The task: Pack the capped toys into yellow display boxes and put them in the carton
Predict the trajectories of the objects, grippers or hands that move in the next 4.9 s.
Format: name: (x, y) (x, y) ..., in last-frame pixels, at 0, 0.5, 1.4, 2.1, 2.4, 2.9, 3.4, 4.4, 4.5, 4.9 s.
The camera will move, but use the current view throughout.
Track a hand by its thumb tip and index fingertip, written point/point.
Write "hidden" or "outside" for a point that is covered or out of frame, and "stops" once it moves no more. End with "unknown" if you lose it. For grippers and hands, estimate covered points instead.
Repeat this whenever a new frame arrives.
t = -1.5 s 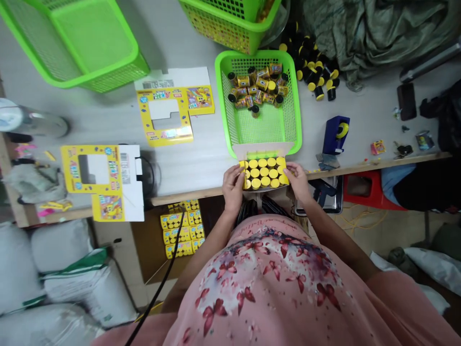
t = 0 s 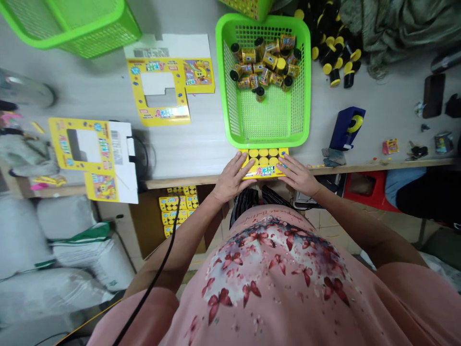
left hand: (256, 183)/(254, 164) (254, 182)/(256, 166) (247, 180)/(256, 167) (249, 180)/(258, 167) (250, 181)/(258, 167) (249, 190)/(257, 178) (247, 185)/(256, 173) (267, 187)/(273, 168) (270, 184)/(276, 168) (267, 181)/(272, 169)
right hand: (280, 180)/(273, 168) (283, 178)/(274, 169) (282, 178)/(271, 169) (286, 180)/(273, 170) (285, 184)/(274, 171) (287, 189)/(274, 182) (288, 183)/(273, 178) (284, 180)/(273, 169) (282, 181)/(274, 165) (283, 181)/(280, 168)

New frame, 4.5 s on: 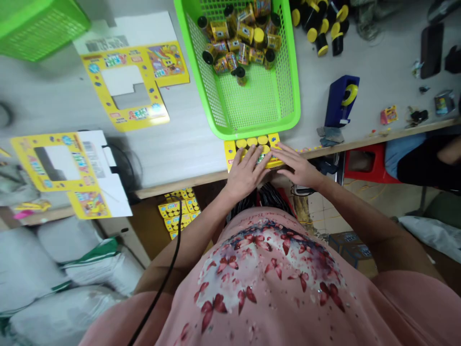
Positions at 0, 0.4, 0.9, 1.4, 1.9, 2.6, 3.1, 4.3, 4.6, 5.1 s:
left hand: (267, 173)/(271, 155) (263, 171)/(267, 156) (260, 170)/(265, 158) (260, 170)/(264, 158) (261, 175)/(269, 164) (259, 176)/(272, 167) (280, 176)/(292, 162) (316, 163)/(322, 151) (261, 191)/(265, 186) (250, 172)/(252, 158)
right hand: (279, 168)/(268, 152) (280, 167)/(274, 154) (279, 168)/(271, 156) (281, 165)/(271, 158) (281, 168)/(271, 163) (283, 173)/(271, 168) (340, 125)/(341, 121) (349, 146)/(344, 145) (277, 190)/(272, 175) (256, 177)/(269, 149)

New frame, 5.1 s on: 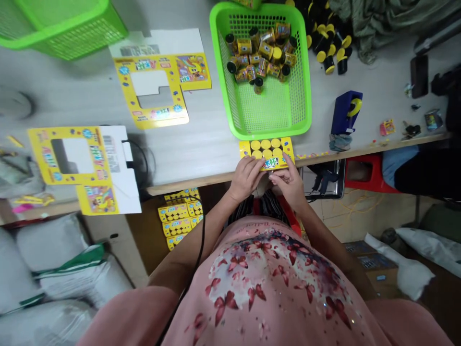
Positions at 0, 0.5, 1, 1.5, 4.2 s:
yellow display box filled with capped toys: (267, 155) (266, 153) (267, 154) (266, 153) (163, 205)
left hand: (263, 172)/(266, 158) (263, 172)/(267, 157) (267, 172)/(270, 164) (266, 171)/(269, 164) (168, 195)/(161, 193)
right hand: (270, 177)/(282, 152) (269, 172)/(282, 148) (269, 171)/(280, 149) (287, 141)/(281, 143) (211, 211)/(222, 208)

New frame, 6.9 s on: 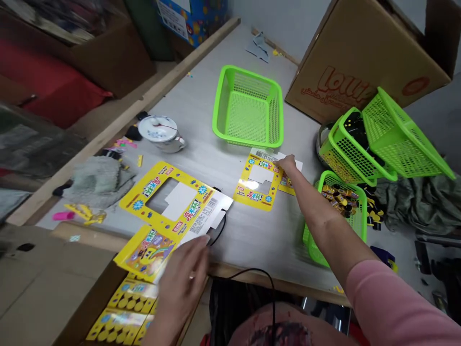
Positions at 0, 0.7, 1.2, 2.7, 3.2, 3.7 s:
empty folding yellow display box: (268, 177) (270, 186) outside (299, 274) (292, 294) (290, 278)
left hand: (202, 256)/(203, 241) (240, 236)/(251, 235) unknown
right hand: (272, 163)/(286, 159) (286, 174)/(287, 172) outside unknown

